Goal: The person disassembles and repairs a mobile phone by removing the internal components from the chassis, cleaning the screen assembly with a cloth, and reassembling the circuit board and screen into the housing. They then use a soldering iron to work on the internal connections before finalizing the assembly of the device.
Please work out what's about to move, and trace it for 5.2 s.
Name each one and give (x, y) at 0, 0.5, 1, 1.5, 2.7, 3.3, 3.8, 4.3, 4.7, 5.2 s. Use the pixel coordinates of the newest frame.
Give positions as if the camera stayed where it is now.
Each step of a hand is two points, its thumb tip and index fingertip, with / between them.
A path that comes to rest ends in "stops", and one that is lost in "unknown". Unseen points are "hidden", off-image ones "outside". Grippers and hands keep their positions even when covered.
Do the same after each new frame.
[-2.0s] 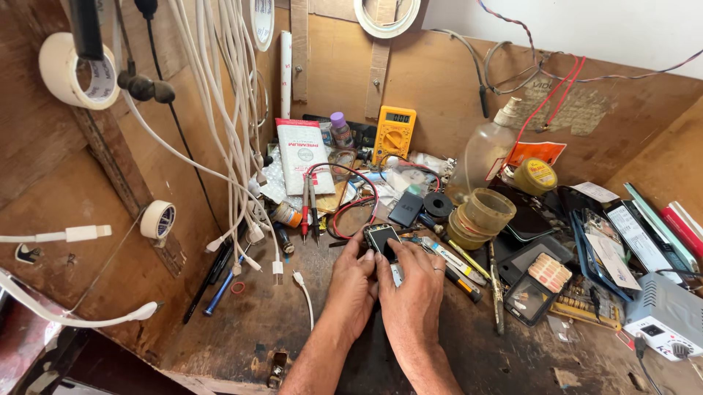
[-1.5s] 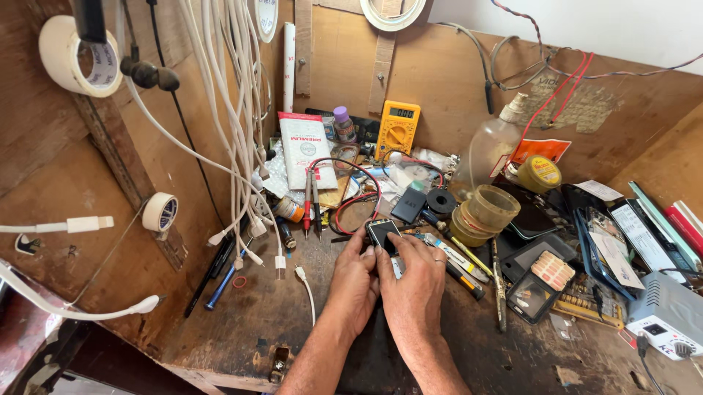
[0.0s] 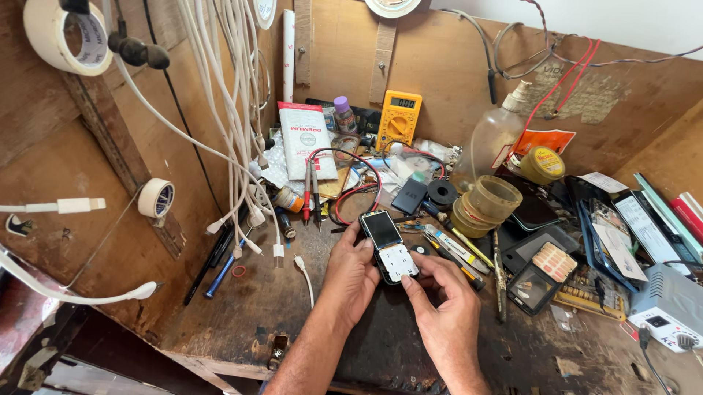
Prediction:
phone circuit board with screen and white keypad: (389, 246) (388, 246) (389, 249) (390, 248) (405, 261) (408, 239) (409, 237) (405, 235) (404, 241) (404, 244)
black phone chassis: (389, 249) (387, 250) (388, 252) (389, 251) (404, 264) (410, 242) (409, 239) (405, 237) (405, 243) (405, 253)
left hand: (370, 240)/(366, 216) (369, 237)/(371, 216) (376, 240)/(373, 217) (389, 245)/(381, 218) (407, 252)/(404, 217) (404, 253)/(413, 234) (405, 254)/(410, 234) (403, 253)/(406, 236) (401, 255)/(407, 242) (384, 235)/(382, 221)
right hand: (406, 280)/(414, 256) (407, 280)/(417, 256) (412, 279)/(413, 262) (415, 275)/(413, 260) (413, 229)/(410, 225) (439, 223)/(428, 229) (422, 257)/(420, 245) (418, 262)/(418, 245) (419, 264)/(414, 252) (445, 261)/(440, 255)

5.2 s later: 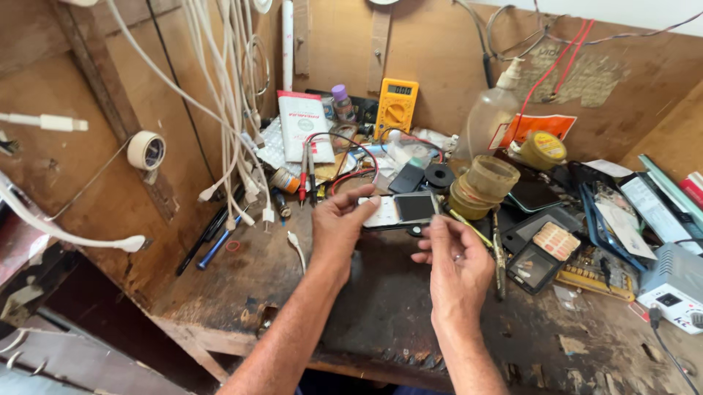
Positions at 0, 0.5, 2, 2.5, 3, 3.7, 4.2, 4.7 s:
black phone chassis: (399, 219) (389, 223) (399, 209) (397, 212) (402, 213) (397, 203) stops
left hand: (376, 200)/(375, 189) (359, 179)/(381, 194) (366, 187)/(378, 186) (361, 185)/(375, 185) (364, 186)/(377, 183) stops
right hand: (438, 221)/(434, 219) (396, 230)/(413, 216) (377, 224)/(408, 195) (400, 222)/(426, 194) (394, 234)/(419, 202) (377, 213)/(406, 183) (379, 214)/(408, 187) (378, 216)/(402, 185)

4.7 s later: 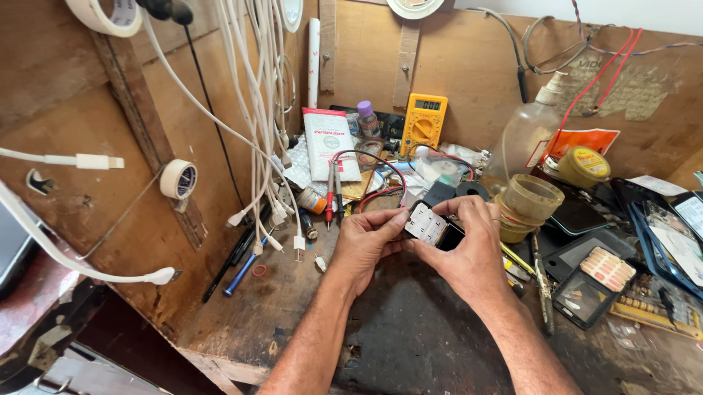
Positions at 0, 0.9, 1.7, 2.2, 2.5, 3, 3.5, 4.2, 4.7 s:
phone circuit board with screen and white keypad: (437, 230) (439, 236) (435, 220) (439, 238) (409, 221) (403, 219) (372, 216) (417, 198) (442, 205)
black phone chassis: (436, 234) (439, 240) (436, 229) (443, 243) (418, 223) (423, 224) (440, 224) (424, 270) (424, 270)
left hand: (402, 216)/(410, 213) (402, 220)/(412, 216) (389, 215)/(402, 200) (452, 260)/(434, 208) (418, 216)/(423, 203) (408, 215)/(412, 197) (358, 197)/(377, 193) (423, 216)/(395, 169) (412, 215)/(381, 183)
right hand: (415, 246)/(441, 214) (419, 244)/(444, 213) (471, 219)/(475, 198) (480, 214)/(463, 207) (443, 230)/(436, 213) (429, 243)/(429, 227) (462, 223)/(452, 226) (468, 215)/(466, 211) (465, 221)/(472, 209)

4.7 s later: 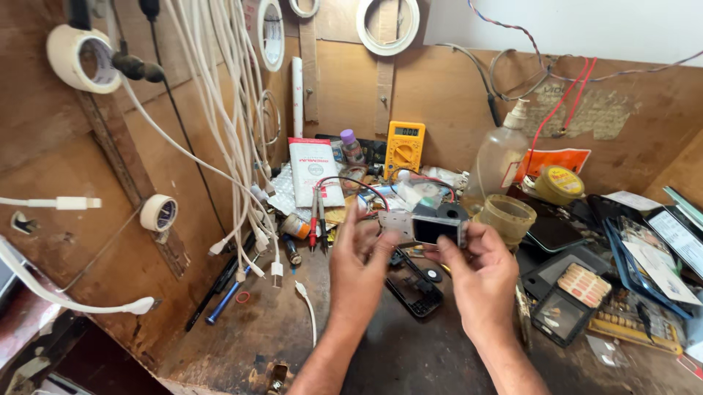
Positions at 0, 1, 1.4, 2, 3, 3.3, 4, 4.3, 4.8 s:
phone circuit board with screen and white keypad: (420, 228) (398, 254) (399, 256) (397, 258) (396, 256) (400, 259) (404, 251) (390, 229) (435, 255)
left hand: (391, 238)/(363, 208) (369, 235)/(377, 217) (372, 235)/(381, 217) (376, 237)/(384, 219) (380, 241)/(389, 223) (372, 237)/(380, 219) (371, 230)/(373, 224) (353, 225)/(356, 226) (426, 278)/(430, 257)
right hand: (442, 242)/(448, 231) (397, 261)/(404, 251) (400, 253)/(406, 249) (401, 256)/(402, 250) (395, 265)/(400, 257) (409, 246)/(413, 238) (424, 244)/(414, 243) (466, 225)/(430, 228) (445, 244)/(440, 226)

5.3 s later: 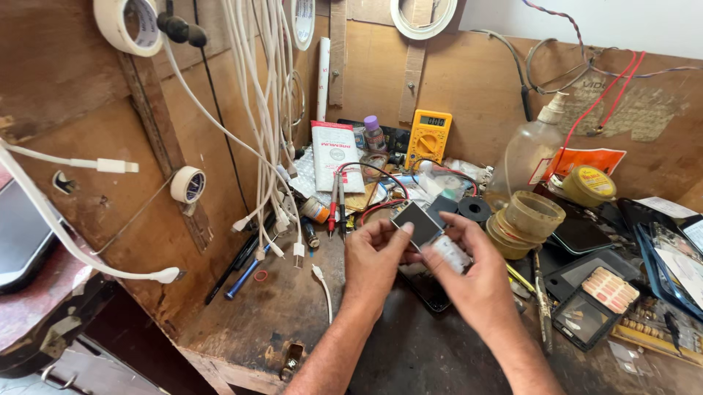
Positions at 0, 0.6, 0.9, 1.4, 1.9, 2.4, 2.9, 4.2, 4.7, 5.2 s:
phone circuit board with screen and white keypad: (433, 238) (433, 245) (434, 243) (472, 226) (477, 229) (480, 227) (494, 207) (507, 215) (419, 240) (443, 232)
black phone chassis: (424, 285) (424, 285) (424, 285) (424, 285) (424, 277) (401, 219) (398, 229) (404, 247) stops
left hand: (406, 225)/(409, 234) (398, 223)/(410, 233) (398, 229)/(390, 208) (386, 233)/(372, 222) (409, 264)/(383, 232) (376, 217)/(384, 203) (374, 221)/(377, 205) (374, 224)/(384, 211) (381, 224)/(390, 214) (371, 216)/(390, 216)
right hand: (429, 251)/(439, 219) (421, 260)/(436, 222) (423, 257)/(439, 220) (454, 232)/(484, 207) (461, 235)/(485, 214) (463, 232)/(486, 214) (487, 220)/(501, 206) (527, 215)/(498, 207) (408, 248)/(419, 217) (431, 237)/(449, 217)

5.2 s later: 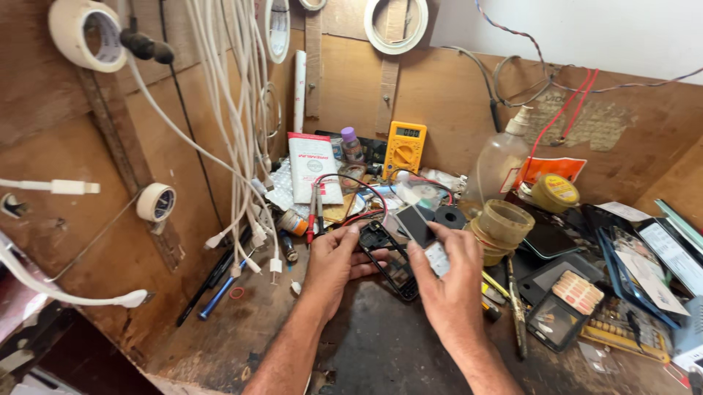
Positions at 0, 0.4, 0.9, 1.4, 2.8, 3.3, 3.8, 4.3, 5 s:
phone circuit board with screen and white keypad: (425, 241) (497, 217) (436, 240) (394, 252) (389, 254) (388, 260) (400, 266) (400, 265) (396, 270)
left hand: (354, 226)/(372, 226) (345, 224)/(362, 220) (351, 232)/(365, 222) (350, 235)/(363, 223) (372, 239)/(366, 224) (371, 241)/(366, 223) (383, 245)/(382, 224) (375, 235)/(376, 224) (381, 238)/(385, 227)
right hand: (413, 247)/(430, 227) (489, 232)/(499, 225) (425, 244)/(442, 228) (382, 260)/(400, 238) (377, 267)/(390, 239) (391, 247)/(399, 235) (397, 244)/(399, 238) (413, 235)/(407, 229) (399, 255)/(401, 253)

